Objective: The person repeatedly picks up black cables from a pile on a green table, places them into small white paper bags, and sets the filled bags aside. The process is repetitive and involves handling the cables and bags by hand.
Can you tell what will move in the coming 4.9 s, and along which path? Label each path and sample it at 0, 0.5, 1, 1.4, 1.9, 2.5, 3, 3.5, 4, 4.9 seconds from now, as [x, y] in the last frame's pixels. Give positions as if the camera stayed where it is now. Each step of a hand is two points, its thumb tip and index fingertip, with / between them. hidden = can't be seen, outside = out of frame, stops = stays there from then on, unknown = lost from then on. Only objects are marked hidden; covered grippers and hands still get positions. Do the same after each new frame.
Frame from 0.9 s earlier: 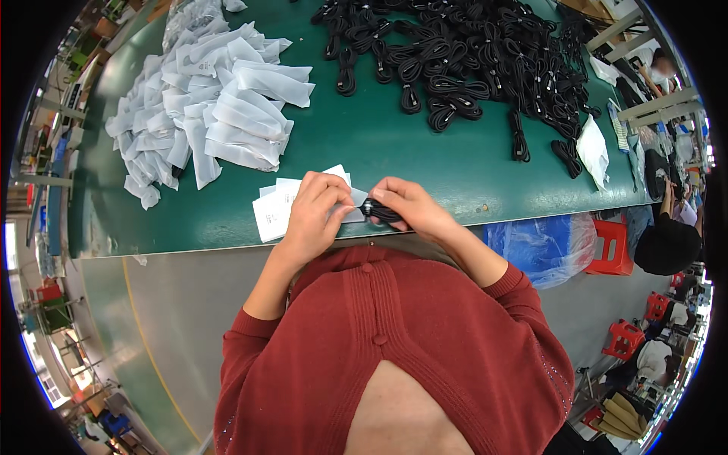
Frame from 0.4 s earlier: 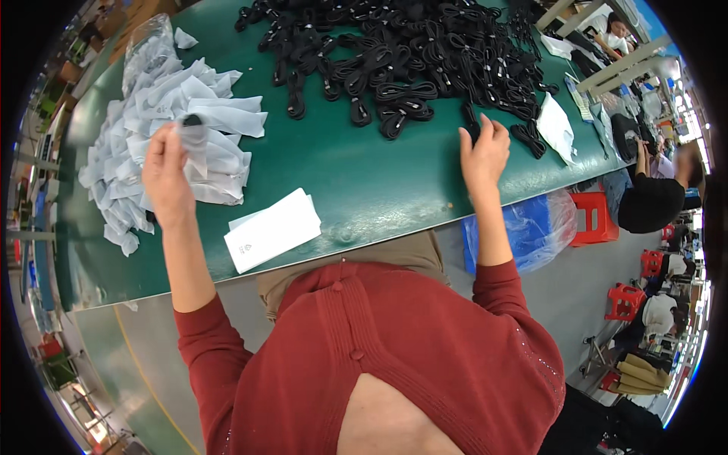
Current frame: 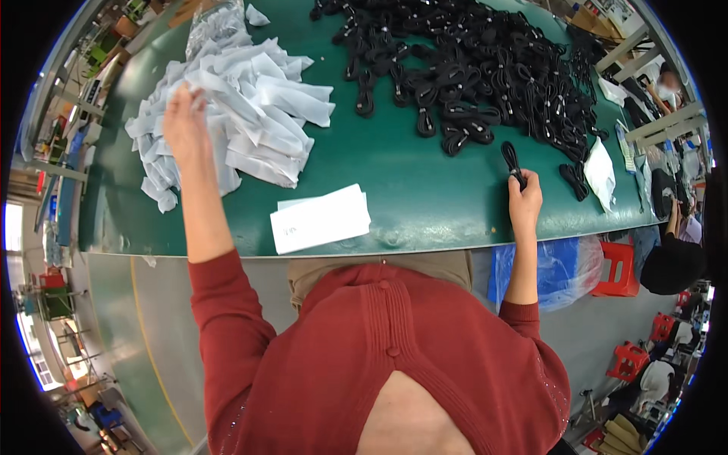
coiled black cable: [513, 165] [393, 197] [383, 217] [388, 227] [393, 227] [363, 210] hidden hidden hidden hidden
small white bag: [320, 221] [320, 221] [320, 222] [330, 224] [335, 224] [342, 221] [296, 127] stops
coiled black cable: [471, 113] [471, 113] [471, 113] [471, 113] [471, 113] [471, 113] [471, 130] [398, 203] [389, 227] hidden
small white bag: hidden hidden hidden hidden hidden hidden [333, 216] [321, 220] [339, 223] [261, 132]
coiled black cable: [456, 140] [456, 140] [456, 140] [456, 140] [456, 140] [456, 140] [456, 140] [456, 140] [456, 140] [445, 154]
left hand: [183, 92]/[190, 86] [354, 216]/[353, 209] [349, 213]/[345, 211] [358, 223]/[356, 220] [350, 225]/[346, 222] [343, 197]/[340, 196] [329, 191]/[331, 180] [352, 217]/[348, 214] [356, 222]/[356, 219] [352, 222]/[350, 210]
right hand: [513, 178]/[521, 170] [403, 209]/[400, 186] [397, 226]/[384, 211] [395, 207]/[387, 216] [408, 202]/[394, 223] [378, 227]/[375, 201] [472, 141]/[481, 133] [415, 213]/[418, 202] [393, 224]/[388, 211] [453, 169]/[455, 152]

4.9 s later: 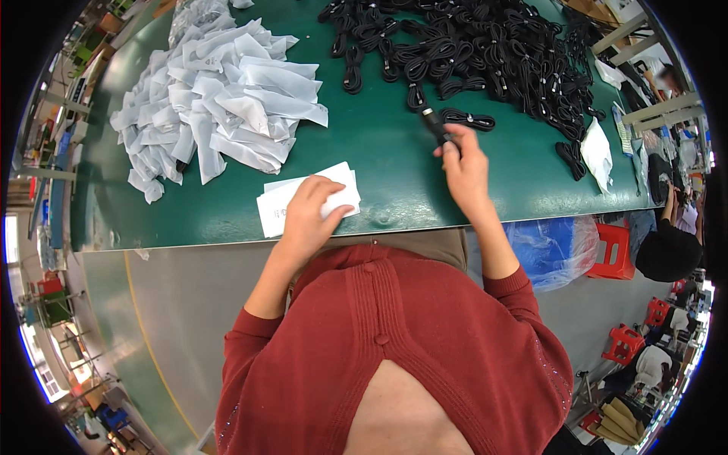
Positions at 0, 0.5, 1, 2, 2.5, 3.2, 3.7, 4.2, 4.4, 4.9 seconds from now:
coiled black cable: [438, 127] [375, 193] [381, 201] [319, 207] hidden hidden hidden hidden hidden hidden
small white bag: [307, 201] [309, 201] [319, 201] [328, 212] [220, 128] [192, 47] hidden hidden hidden hidden
pile of filled white bags: [216, 105] [216, 105] [216, 105] [216, 105] [216, 105] [216, 105] [216, 105] [198, 95] [194, 94] [196, 103]
bunch of coiled black cables: [366, 49] [366, 49] [366, 49] [366, 49] [366, 49] [366, 49] [366, 49] [369, 45] [374, 51] [394, 80]
left hand: [341, 201]/[339, 189] [338, 196]/[334, 193] [346, 202]/[343, 199] [319, 184]/[317, 186] [221, 96]/[222, 101] [194, 33]/[192, 45] [279, 95]/[265, 63] [289, 122]/[290, 102] [279, 112]/[280, 93] [312, 213]/[310, 154]
right hand: [446, 145]/[448, 128] [399, 202]/[383, 186] [388, 198]/[379, 184] [338, 205]/[339, 184] [367, 145]/[362, 144] [379, 120]/[375, 124] [363, 76]/[368, 64] [319, 33]/[328, 12] [329, 50]/[332, 31] [376, 89]/[373, 66]

